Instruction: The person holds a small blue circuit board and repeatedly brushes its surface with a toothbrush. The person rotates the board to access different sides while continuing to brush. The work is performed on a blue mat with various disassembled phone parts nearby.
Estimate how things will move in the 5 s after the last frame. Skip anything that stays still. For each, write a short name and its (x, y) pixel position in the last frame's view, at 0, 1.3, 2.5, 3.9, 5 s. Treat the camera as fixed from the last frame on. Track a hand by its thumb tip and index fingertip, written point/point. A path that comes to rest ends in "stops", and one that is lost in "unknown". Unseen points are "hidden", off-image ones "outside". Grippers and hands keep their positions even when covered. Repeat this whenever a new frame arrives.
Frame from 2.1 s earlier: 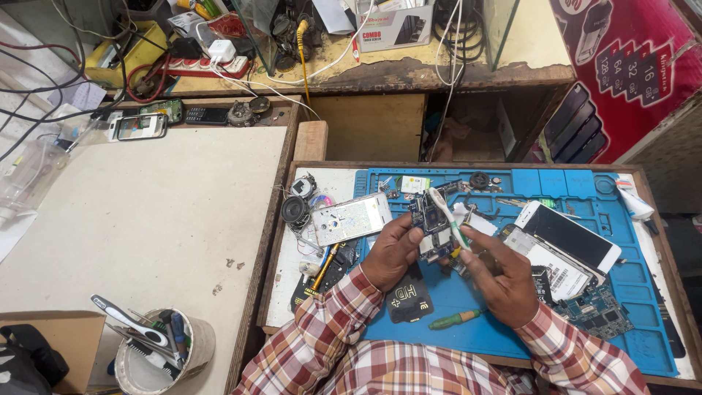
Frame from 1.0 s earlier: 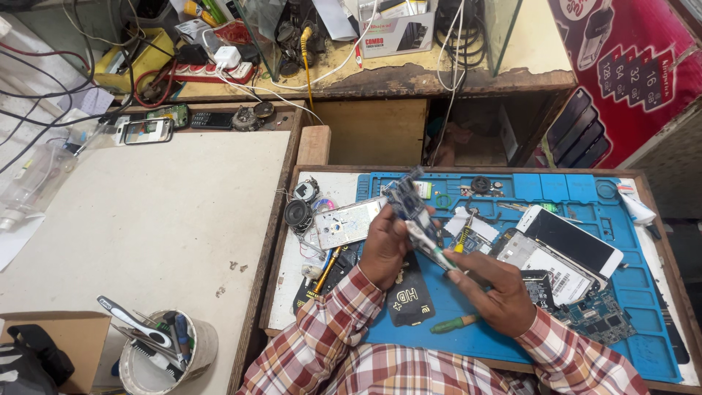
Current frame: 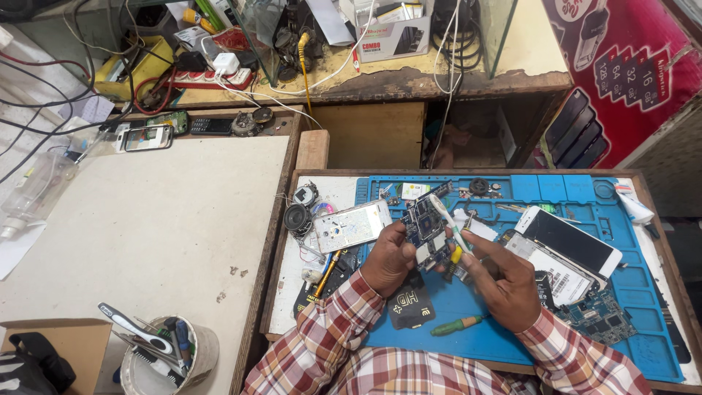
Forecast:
small blue circuit board: (427, 229) (413, 223) (394, 204) (425, 230) (409, 227)
white and green toothbrush: (458, 238) (472, 225) (441, 258) (464, 240) (475, 226)
left hand: (409, 248)/(438, 223) (377, 212)/(432, 214) (397, 232)/(399, 183) (396, 230)/(446, 240) (369, 216)/(434, 216)
right hand: (468, 260)/(464, 232) (480, 252)/(480, 223) (458, 279)/(449, 254) (472, 256)/(470, 230) (483, 251)/(482, 225)

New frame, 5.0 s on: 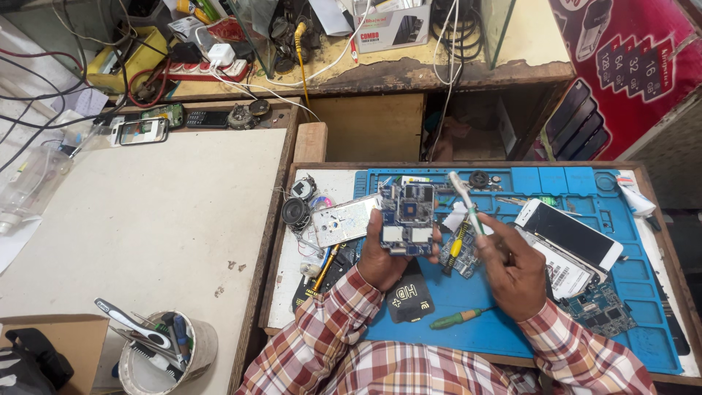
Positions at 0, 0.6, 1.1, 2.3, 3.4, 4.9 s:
small blue circuit board: (407, 218) (392, 207) (384, 196) (377, 201) (387, 206) (394, 210)
white and green toothbrush: (474, 217) (494, 200) (499, 202) (498, 211) (484, 215) (469, 223)
left hand: (367, 208)/(433, 207) (351, 198)/(404, 183) (347, 196)/(367, 163) (333, 197)/(367, 163) (350, 197)/(375, 164) (353, 199)/(390, 166)
right hand: (482, 242)/(481, 216) (499, 236)/(491, 216) (500, 239)/(489, 222) (499, 245)/(488, 233) (489, 246)/(492, 211) (477, 251)/(475, 218)

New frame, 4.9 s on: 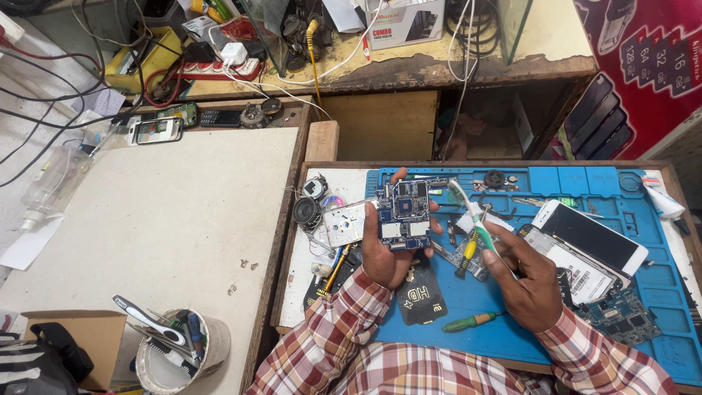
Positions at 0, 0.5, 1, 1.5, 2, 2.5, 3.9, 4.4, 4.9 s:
small blue circuit board: (404, 214) (406, 214) (420, 221) (425, 225) (417, 221) (427, 218) (404, 206) (397, 211) (404, 216)
white and green toothbrush: (480, 227) (477, 230) (487, 222) (464, 241) (492, 217) (454, 246) (442, 263) (456, 243) (435, 268)
left hand: (362, 203)/(400, 170) (365, 201)/(401, 170) (386, 202)/(420, 176) (389, 205)/(425, 182) (378, 204)/(415, 177) (399, 221)/(423, 178) (397, 226)/(390, 175) (351, 203)/(387, 172) (363, 198)/(405, 175)
right hand: (489, 256)/(487, 223) (495, 254)/(486, 227) (496, 247)/(495, 216) (477, 260)/(471, 234) (498, 243)/(502, 214) (472, 271)/(466, 242) (462, 289)/(447, 256) (469, 271)/(464, 240) (455, 289)/(441, 260)

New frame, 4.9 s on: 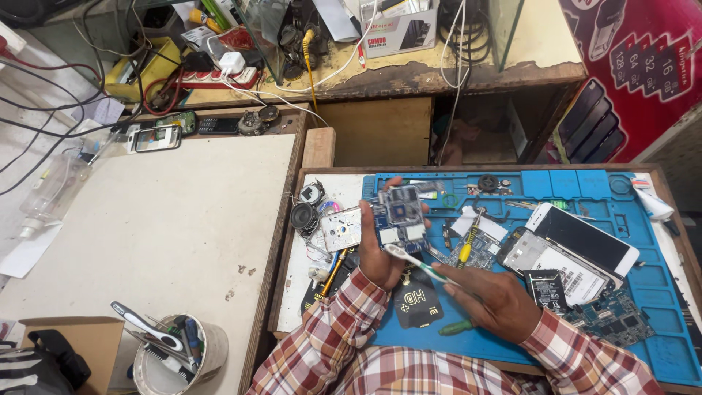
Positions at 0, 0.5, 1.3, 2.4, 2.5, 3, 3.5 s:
small blue circuit board: (399, 219) (393, 219) (417, 231) (418, 233) (417, 232) (415, 230) (406, 226)
white and green toothbrush: (430, 271) (437, 261) (469, 230) (475, 226) (482, 222) (471, 230) (493, 215)
left hand: (359, 202)/(400, 179) (346, 200)/(395, 177) (378, 209)/(424, 190) (381, 208)/(428, 190) (378, 207)/(424, 188) (377, 206)/(422, 188) (366, 204)/(408, 183)
right hand: (451, 292)/(437, 263) (458, 283)/(446, 255) (478, 256)/(477, 225) (486, 254)/(485, 223) (491, 250)/(492, 220) (481, 256)/(481, 225) (499, 248)/(499, 218)

